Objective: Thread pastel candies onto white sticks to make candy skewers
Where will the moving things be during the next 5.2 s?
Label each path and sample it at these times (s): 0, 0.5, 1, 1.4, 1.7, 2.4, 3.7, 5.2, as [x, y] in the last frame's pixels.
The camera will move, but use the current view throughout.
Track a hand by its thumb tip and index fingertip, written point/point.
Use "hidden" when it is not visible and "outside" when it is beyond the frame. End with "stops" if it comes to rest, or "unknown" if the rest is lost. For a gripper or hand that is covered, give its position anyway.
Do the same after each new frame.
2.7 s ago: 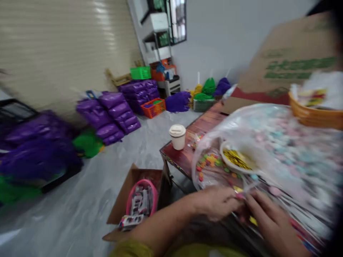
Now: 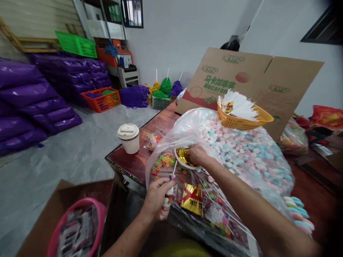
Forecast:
wrapped pink and white candy skewer: [168, 198] [178, 202] [199, 220] [194, 207] [196, 200] [214, 221] [223, 246] hidden
gold twist tie: hidden hidden hidden [216, 188] [209, 183] [209, 200] hidden hidden
left hand: [175, 181]/[173, 185] [184, 182]/[182, 184] [210, 199]/[208, 201] [206, 190]/[201, 184] [200, 181]/[198, 178] [222, 205]/[218, 204] [199, 171]/[213, 176] [210, 201]/[201, 184]
right hand: [186, 153]/[186, 151] [203, 160]/[198, 160] unknown

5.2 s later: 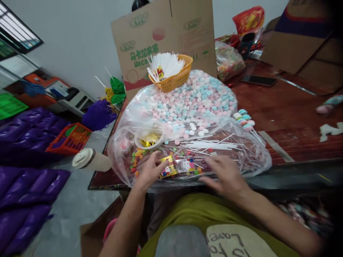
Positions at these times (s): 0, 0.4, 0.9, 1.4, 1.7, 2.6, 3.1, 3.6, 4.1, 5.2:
blue, green and pink candy skewer: hidden hidden hidden hidden hidden [236, 139] [235, 143] [233, 143] [219, 158] [210, 165]
clear printed candy wrapper: [185, 166] [185, 166] [207, 160] [212, 160] [213, 157] [197, 147] [198, 150] [197, 148] [206, 158] [205, 165]
left hand: [168, 163]/[162, 155] [177, 152]/[171, 140] [214, 167]/[214, 163] [211, 156]/[205, 166] [207, 156]/[206, 158] [187, 153]/[193, 150] [192, 156]/[196, 155] [190, 152]/[194, 153] [198, 155]/[199, 156] [209, 169]/[200, 164]
right hand: [218, 174]/[218, 161] [199, 151]/[197, 156] [220, 157]/[221, 160] [222, 151]/[221, 153] [219, 147]/[222, 157] [287, 146]/[276, 141] [287, 151]/[271, 146] [283, 156]/[273, 150] [265, 163]/[253, 161] [248, 171]/[242, 175]

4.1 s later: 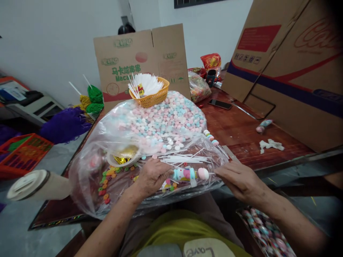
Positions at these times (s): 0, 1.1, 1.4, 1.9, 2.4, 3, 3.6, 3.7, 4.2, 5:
blue, green and pink candy skewer: [189, 173] [183, 181] [186, 182] [184, 184] [173, 188] [173, 198] [174, 188] [176, 190] [170, 179] [175, 187]
clear printed candy wrapper: [180, 173] [180, 181] [186, 182] [183, 184] [172, 188] [172, 199] [174, 188] [176, 190] [170, 178] [175, 186]
left hand: [171, 172]/[173, 172] [183, 185]/[175, 180] [190, 189]/[185, 181] [192, 197]/[189, 175] [171, 207]/[175, 194] [170, 234]/[177, 219] [181, 196]/[179, 190] [181, 198]/[179, 188] [165, 176]/[160, 173] [183, 201]/[176, 189]
right hand: [223, 176]/[214, 174] [213, 184]/[209, 188] [202, 184]/[200, 187] [192, 185]/[193, 189] [205, 181]/[208, 187] [206, 179]/[207, 185] [197, 188]/[201, 195] [196, 186]/[200, 192] [199, 181]/[202, 188] [199, 187]/[204, 194]

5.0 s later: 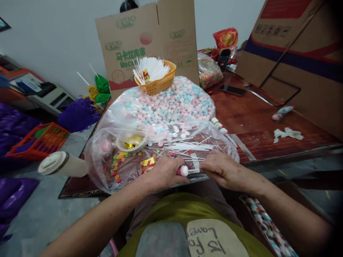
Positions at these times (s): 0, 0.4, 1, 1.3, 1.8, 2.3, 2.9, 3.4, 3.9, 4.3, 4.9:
blue, green and pink candy skewer: [180, 171] [173, 167] [168, 174] [170, 170] [168, 167] [169, 172] [168, 168] [169, 170] [167, 165] [170, 166] [168, 160]
clear printed candy wrapper: [180, 171] [173, 167] [169, 174] [171, 170] [168, 167] [169, 172] [168, 168] [170, 170] [166, 166] [169, 166] [168, 160]
left hand: [187, 183]/[181, 173] [180, 187]/[180, 156] [173, 174]/[178, 171] [173, 178]/[170, 173] [163, 175]/[151, 169] [173, 187]/[177, 176] [175, 176]/[170, 171] [177, 184]/[175, 166] [170, 176]/[158, 161] [174, 175]/[174, 167] [162, 160]/[164, 159]
right hand: [204, 171]/[208, 178] [196, 168]/[199, 174] [190, 166]/[194, 172] [200, 165]/[201, 172] [203, 167]/[204, 173] [202, 167]/[201, 173] [198, 174]/[201, 181] [192, 168]/[194, 174] [202, 168]/[201, 173] [198, 156]/[193, 156] [169, 162]/[178, 166]

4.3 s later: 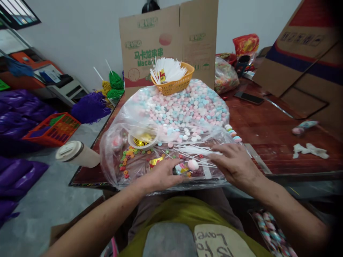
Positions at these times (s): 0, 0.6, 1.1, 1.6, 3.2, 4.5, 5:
blue, green and pink candy skewer: [183, 168] [182, 162] [182, 163] [184, 169] [186, 171] [191, 166] [188, 166]
clear printed candy wrapper: [182, 168] [182, 162] [181, 163] [184, 169] [186, 171] [190, 167] [186, 167]
left hand: [188, 178]/[187, 170] [175, 160]/[176, 161] [185, 167]/[179, 162] [195, 188]/[193, 165] [195, 181]/[194, 167] [188, 170]/[194, 169] [190, 167]/[189, 166]
right hand: [216, 162]/[210, 161] [184, 164]/[193, 169] [209, 147]/[205, 149] [208, 150]/[201, 143] [199, 154]/[191, 147] [215, 151]/[207, 143] [217, 152]/[208, 144]

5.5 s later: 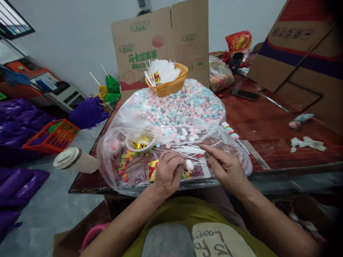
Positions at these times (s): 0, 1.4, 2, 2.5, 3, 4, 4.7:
blue, green and pink candy skewer: [185, 166] [177, 177] [159, 173] [137, 199] [125, 179] [122, 191] [156, 195]
clear printed candy wrapper: [185, 166] [178, 175] [159, 173] [137, 199] [125, 179] [122, 191] [156, 195]
left hand: [181, 166]/[185, 161] [176, 172]/[176, 183] [163, 175]/[167, 180] [150, 189]/[146, 192] [121, 181]/[126, 179] [124, 168]/[129, 170] [173, 186]/[174, 191]
right hand: [207, 156]/[198, 147] [188, 158]/[186, 140] [163, 170]/[164, 175] [157, 181]/[150, 179] [128, 165]/[135, 172] [132, 151]/[133, 154] [174, 188]/[176, 189]

